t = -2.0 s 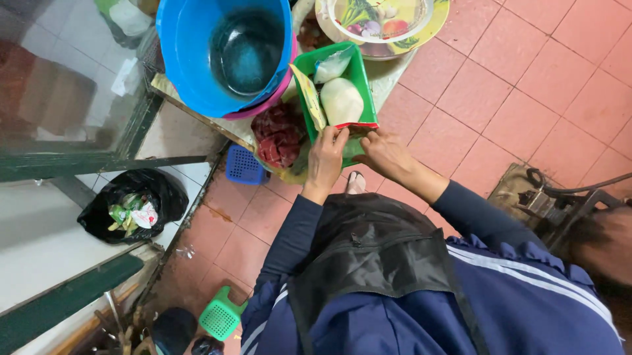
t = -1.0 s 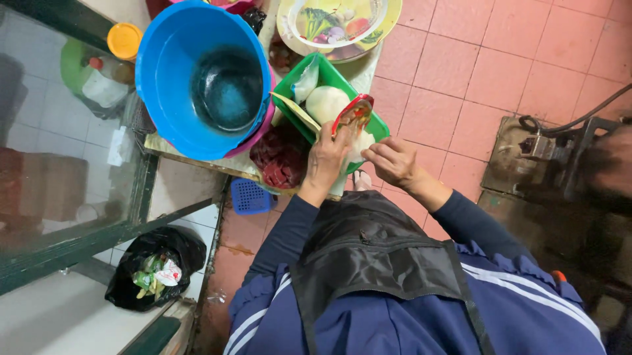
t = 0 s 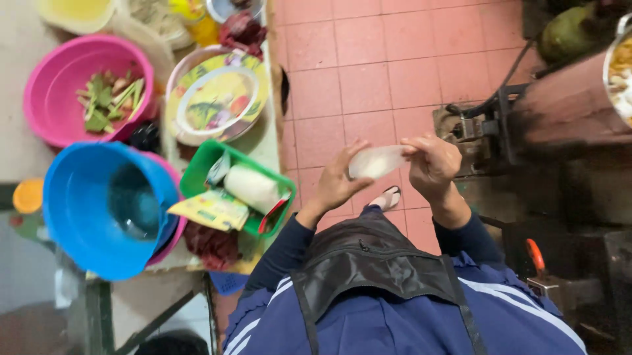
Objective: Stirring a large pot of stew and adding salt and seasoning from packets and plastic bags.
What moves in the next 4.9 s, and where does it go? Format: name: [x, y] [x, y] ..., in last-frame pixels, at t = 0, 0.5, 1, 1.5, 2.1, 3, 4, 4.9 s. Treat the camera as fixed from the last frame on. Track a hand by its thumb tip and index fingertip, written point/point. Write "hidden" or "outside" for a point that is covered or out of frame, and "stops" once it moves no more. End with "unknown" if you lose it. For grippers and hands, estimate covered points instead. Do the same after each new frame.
small clear plastic bag of white granules: [376, 162] [592, 220] outside outside outside outside outside outside
left hand: [373, 178]/[363, 149] [529, 183]/[538, 195] outside outside outside outside outside outside
right hand: [417, 139]/[414, 140] outside/[600, 212] outside outside outside outside outside outside

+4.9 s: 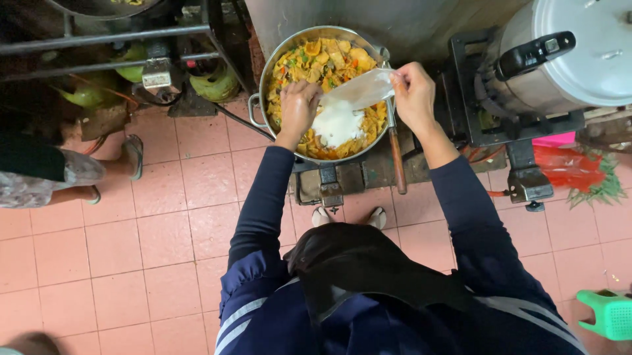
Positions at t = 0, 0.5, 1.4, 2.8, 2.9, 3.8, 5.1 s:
small clear plastic bag of white granules: [357, 92] [366, 117] outside hidden hidden hidden hidden
large full plastic bag of white granules: hidden hidden outside outside outside outside [290, 137]
left hand: [319, 96]/[320, 93] [327, 120]/[329, 111] outside outside outside outside [274, 123]/[267, 103]
right hand: [398, 68]/[403, 70] [405, 120]/[402, 121] outside outside outside outside [301, 127]/[296, 116]

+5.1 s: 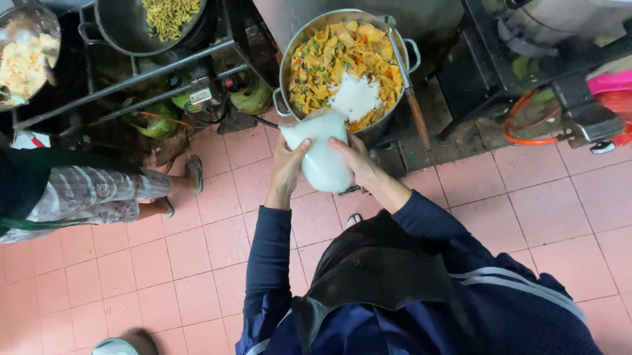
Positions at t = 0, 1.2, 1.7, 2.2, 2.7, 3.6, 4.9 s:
large full plastic bag of white granules: [322, 150] [316, 113] [318, 115] [314, 120] [298, 158] [266, 196] [259, 177]
long metal spatula with wooden handle: [406, 81] [406, 81] [406, 81] [406, 81] [391, 86] [363, 105] [372, 89]
left hand: [307, 141]/[300, 126] [312, 95]/[297, 88] [314, 97]/[297, 90] [307, 136]/[300, 128] [277, 161]/[298, 154] [254, 199]/[278, 193] [245, 180]/[270, 173]
right hand: [331, 140]/[326, 131] [321, 102]/[311, 107] [324, 104]/[312, 112] [324, 108]/[319, 110] [395, 137]/[409, 114] [389, 127]/[385, 108] [406, 120]/[390, 98]

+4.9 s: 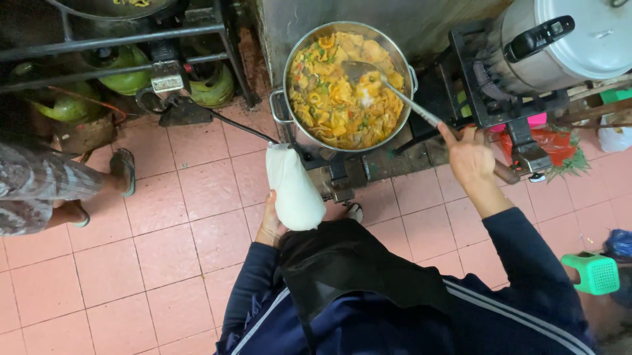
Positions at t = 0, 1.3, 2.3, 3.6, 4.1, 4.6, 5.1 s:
large full plastic bag of white granules: [294, 189] [289, 197] [287, 196] [318, 224] [322, 233] [324, 241] [325, 255]
long metal spatula with wooden handle: [420, 110] [387, 141] [402, 121] [355, 42] [420, 96] [417, 133] [378, 127]
left hand: [270, 190]/[292, 182] [267, 200]/[287, 191] [264, 199]/[285, 188] [299, 242]/[310, 216] [301, 248]/[317, 223] [302, 254]/[319, 230] [305, 274]/[326, 235]
right hand: [456, 146]/[442, 123] [398, 151]/[392, 137] [428, 161]/[422, 141] [377, 39]/[374, 33] [457, 100]/[441, 90] [457, 155]/[475, 150] [396, 134]/[412, 124]

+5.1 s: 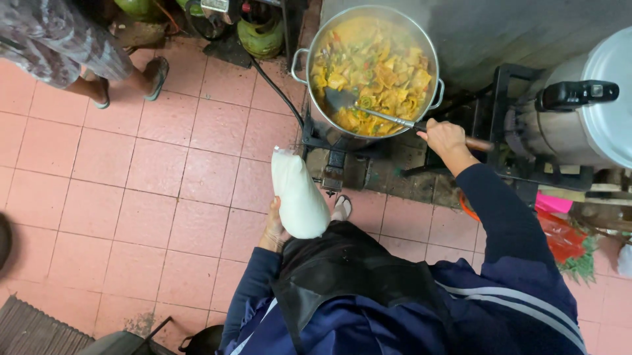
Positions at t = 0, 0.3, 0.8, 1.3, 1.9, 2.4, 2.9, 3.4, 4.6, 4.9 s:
long metal spatula with wooden handle: [403, 122] [404, 113] [401, 121] [437, 91] [380, 91] [389, 105] [448, 86] [468, 87] [436, 137] [442, 123]
left hand: [274, 199]/[309, 183] [275, 200]/[300, 187] [273, 197]/[295, 183] [271, 198]/[296, 183] [265, 203]/[287, 189] [268, 199]/[290, 187] [276, 194]/[301, 183] [276, 197]/[301, 185] [276, 189]/[301, 182] [276, 188]/[303, 180]
right hand: [417, 134]/[435, 131] [411, 121]/[427, 115] [415, 133]/[428, 149] [453, 118]/[476, 119] [396, 103]/[413, 108] [398, 113]/[413, 130] [458, 105]/[474, 102] [463, 87]/[465, 75] [446, 153]/[449, 151] [455, 153]/[465, 142]

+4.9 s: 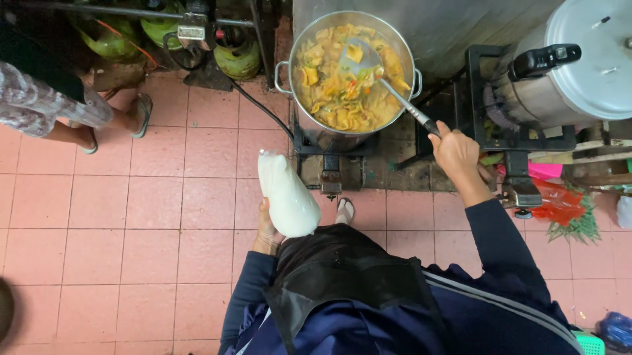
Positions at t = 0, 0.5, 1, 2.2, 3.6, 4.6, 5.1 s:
large full plastic bag of white granules: [287, 196] [286, 200] [286, 199] [275, 155] [264, 145] [410, 208] outside
long metal spatula with wooden handle: [413, 109] [384, 124] [397, 111] [376, 109] [390, 105] [388, 107] hidden
left hand: [262, 199]/[289, 188] [262, 204]/[285, 192] [261, 205]/[283, 191] [250, 153]/[275, 148] [242, 134]/[264, 137] [387, 204]/[399, 207] outside
right hand: [430, 136]/[438, 124] [401, 139]/[417, 139] [398, 117]/[414, 113] [383, 119]/[397, 128] [382, 148]/[394, 128] [382, 241]/[441, 240] outside

